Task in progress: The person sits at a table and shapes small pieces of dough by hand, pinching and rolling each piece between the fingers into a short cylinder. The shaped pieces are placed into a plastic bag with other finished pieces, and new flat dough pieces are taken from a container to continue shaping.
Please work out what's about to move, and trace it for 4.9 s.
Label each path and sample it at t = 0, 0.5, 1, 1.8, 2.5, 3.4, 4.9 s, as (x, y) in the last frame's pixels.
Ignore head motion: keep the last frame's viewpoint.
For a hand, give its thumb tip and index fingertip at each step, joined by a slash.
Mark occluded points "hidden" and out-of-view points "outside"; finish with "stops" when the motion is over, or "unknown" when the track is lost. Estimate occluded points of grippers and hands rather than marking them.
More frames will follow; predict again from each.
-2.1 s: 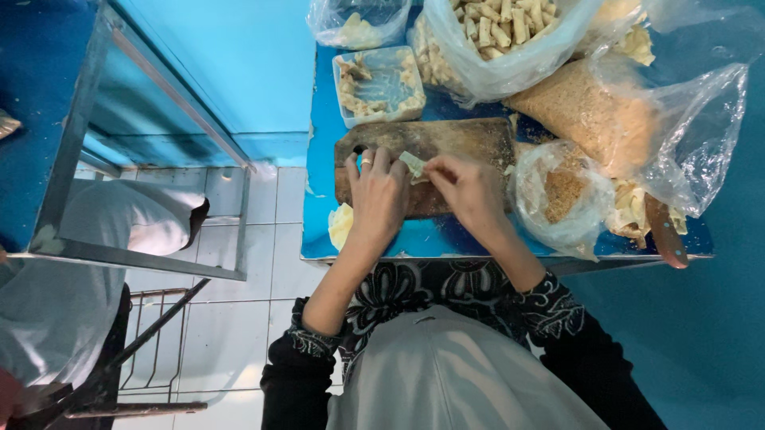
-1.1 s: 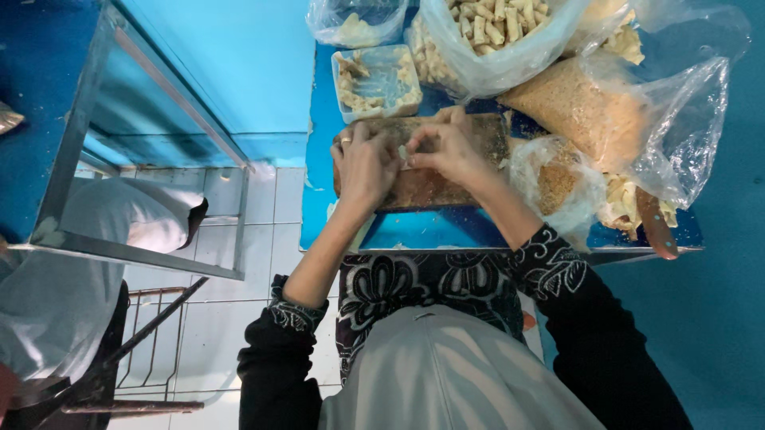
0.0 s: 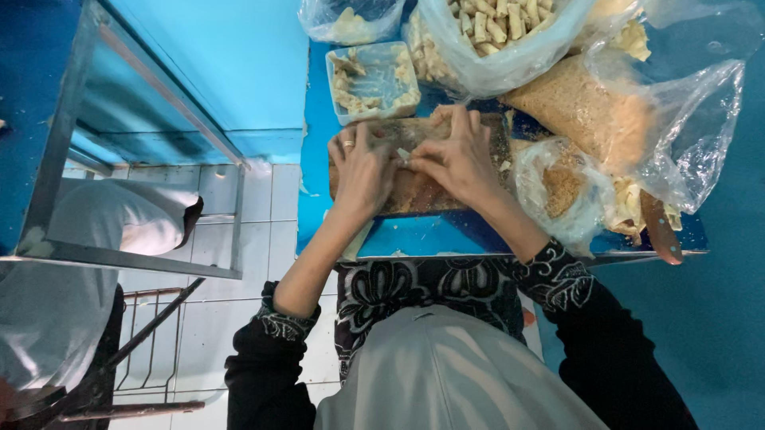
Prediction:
bunch of pale dough wrappers: (356, 241) (356, 241) (356, 241) (350, 231) (425, 178) (497, 157) (395, 196)
left hand: (395, 163)/(397, 148) (392, 158)/(388, 151) (334, 185)/(322, 170) (351, 234)/(329, 216) (375, 185)/(365, 157) (359, 190)/(346, 178) (370, 204)/(366, 189)
right hand: (414, 168)/(419, 159) (410, 163)/(416, 153) (401, 133)/(415, 128) (483, 42)/(503, 5) (401, 177)/(398, 134) (471, 188)/(470, 165) (474, 148)/(477, 127)

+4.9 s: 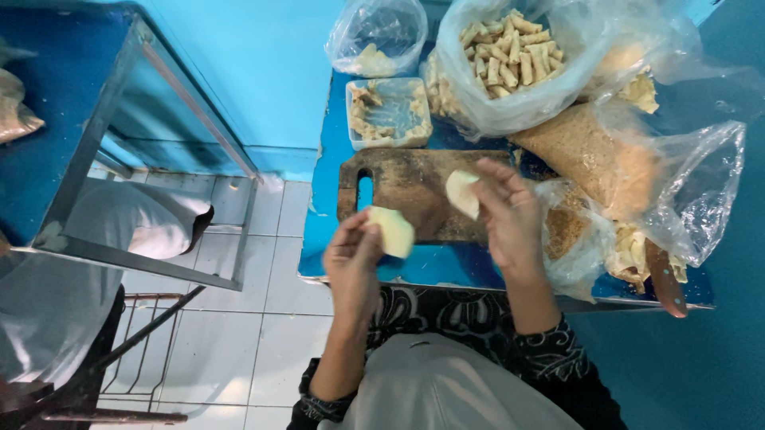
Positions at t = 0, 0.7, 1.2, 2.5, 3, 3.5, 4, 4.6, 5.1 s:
bunch of pale dough wrappers: (390, 231) (403, 223) (419, 226) (379, 225) (366, 226) (370, 224) (396, 222) (411, 218) (414, 206)
flat pale dough wrapper: (463, 192) (415, 191) stops
flat pale dough wrapper: hidden hidden hidden (459, 203) (422, 203) stops
left hand: (372, 231)/(369, 216) (387, 235)/(390, 216) (410, 240)/(406, 230) (373, 236)/(376, 223) (362, 237)/(362, 222) (364, 237)/(363, 217) (383, 233)/(369, 204) (391, 224)/(377, 202) (382, 216)/(370, 193)
right hand: (478, 185)/(483, 165) (413, 237)/(417, 218) (441, 231)/(424, 219) (464, 199)/(460, 193) (416, 219)/(421, 201) (411, 234)/(412, 216) (418, 228)/(423, 216) (418, 227)/(420, 218) (443, 210)/(442, 196)

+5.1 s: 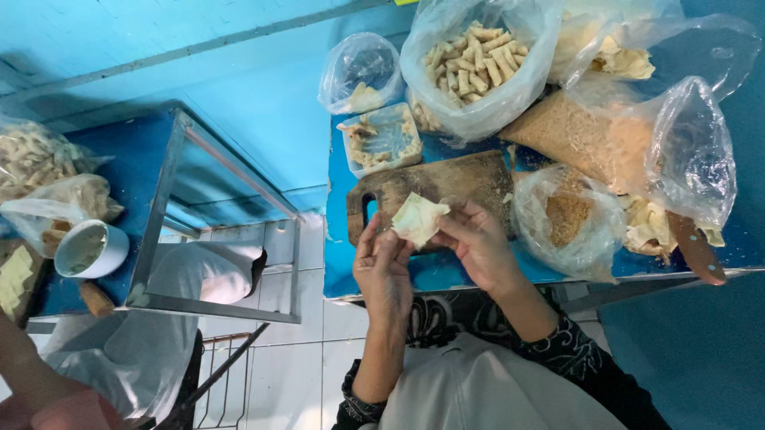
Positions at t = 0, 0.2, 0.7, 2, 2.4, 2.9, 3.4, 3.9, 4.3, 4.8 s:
bunch of pale dough wrappers: (417, 222) (395, 228) (349, 242) (406, 266) (386, 270) (388, 269) (387, 273) (385, 272) (413, 246) (420, 235)
flat pale dough wrapper: hidden (436, 211) (417, 227) stops
left hand: (389, 236)/(377, 217) (363, 240)/(354, 226) (328, 256)/(322, 247) (403, 266)/(401, 249) (386, 270)/(381, 254) (388, 270)/(385, 253) (388, 272)/(384, 255) (387, 271)/(382, 252) (407, 245)/(404, 224) (412, 241)/(410, 219)
right hand: (446, 220)/(444, 208) (462, 208)/(465, 195) (419, 246)/(418, 234) (419, 193)/(412, 175) (414, 181)/(407, 172) (423, 213)/(423, 201) (423, 215)/(428, 206) (423, 199)/(423, 187) (428, 248)/(420, 227) (434, 236)/(431, 214)

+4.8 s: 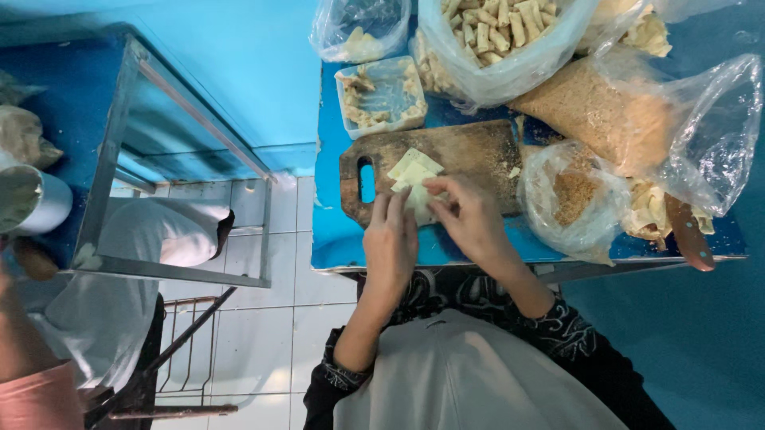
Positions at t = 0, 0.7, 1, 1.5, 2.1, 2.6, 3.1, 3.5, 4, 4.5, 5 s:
left hand: (408, 210)/(407, 187) (410, 220)/(416, 199) (409, 219)/(416, 195) (408, 220)/(414, 197) (402, 212)/(406, 193) (404, 213)/(400, 181) (402, 208)/(397, 183) (397, 204)/(400, 198) (391, 217)/(384, 208) (395, 219)/(389, 215) (393, 222)/(387, 214)
right hand: (430, 206)/(428, 182) (402, 100)/(361, 73) (370, 85)/(348, 74) (391, 106)/(377, 98) (459, 200)/(414, 185) (455, 183)/(407, 165) (447, 170)/(419, 137) (592, 202)/(581, 158) (570, 216)/(574, 174) (469, 199)/(482, 166) (446, 201)/(456, 178)

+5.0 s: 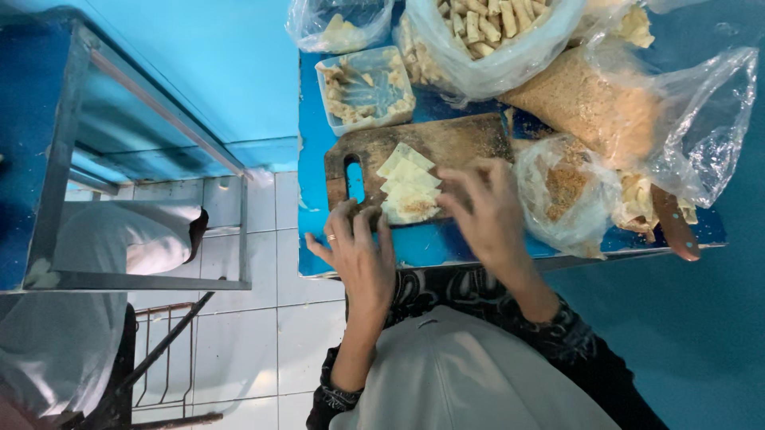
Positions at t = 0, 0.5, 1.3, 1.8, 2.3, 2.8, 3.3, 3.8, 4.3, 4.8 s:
bunch of pale dough wrappers: (410, 207) (408, 210) (414, 207) (405, 210) (404, 206) (404, 203) (405, 200) (402, 195) (400, 185) (399, 170)
left hand: (381, 222)/(374, 213) (390, 218)/(387, 217) (401, 213)/(395, 203) (399, 224)/(396, 219) (409, 231)/(393, 217) (406, 207)/(392, 198) (401, 201)/(395, 197) (400, 206)/(394, 202) (399, 201)/(394, 195) (397, 204)/(385, 180)
right hand: (436, 199)/(446, 174) (429, 215)/(434, 206) (433, 213)/(434, 205) (420, 215)/(419, 202) (417, 212)/(417, 201) (412, 203)/(414, 193) (415, 201)/(417, 190) (410, 200)/(412, 188) (411, 194)/(416, 184) (404, 171)/(411, 160)

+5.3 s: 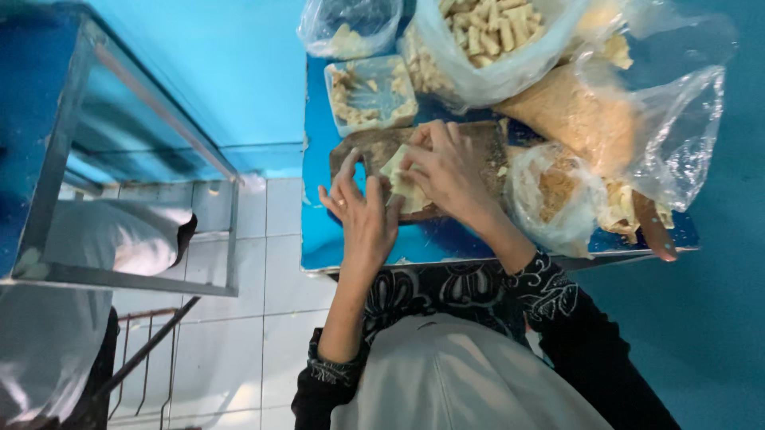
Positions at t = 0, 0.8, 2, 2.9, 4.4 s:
left hand: (399, 200)/(384, 188) (386, 205)/(381, 201) (396, 213)/(391, 212) (405, 208)/(400, 204) (408, 215)/(396, 208)
right hand: (404, 176)/(409, 162) (539, 190)/(546, 178) (430, 195)/(428, 178) (435, 200)/(436, 185) (414, 202)/(420, 190)

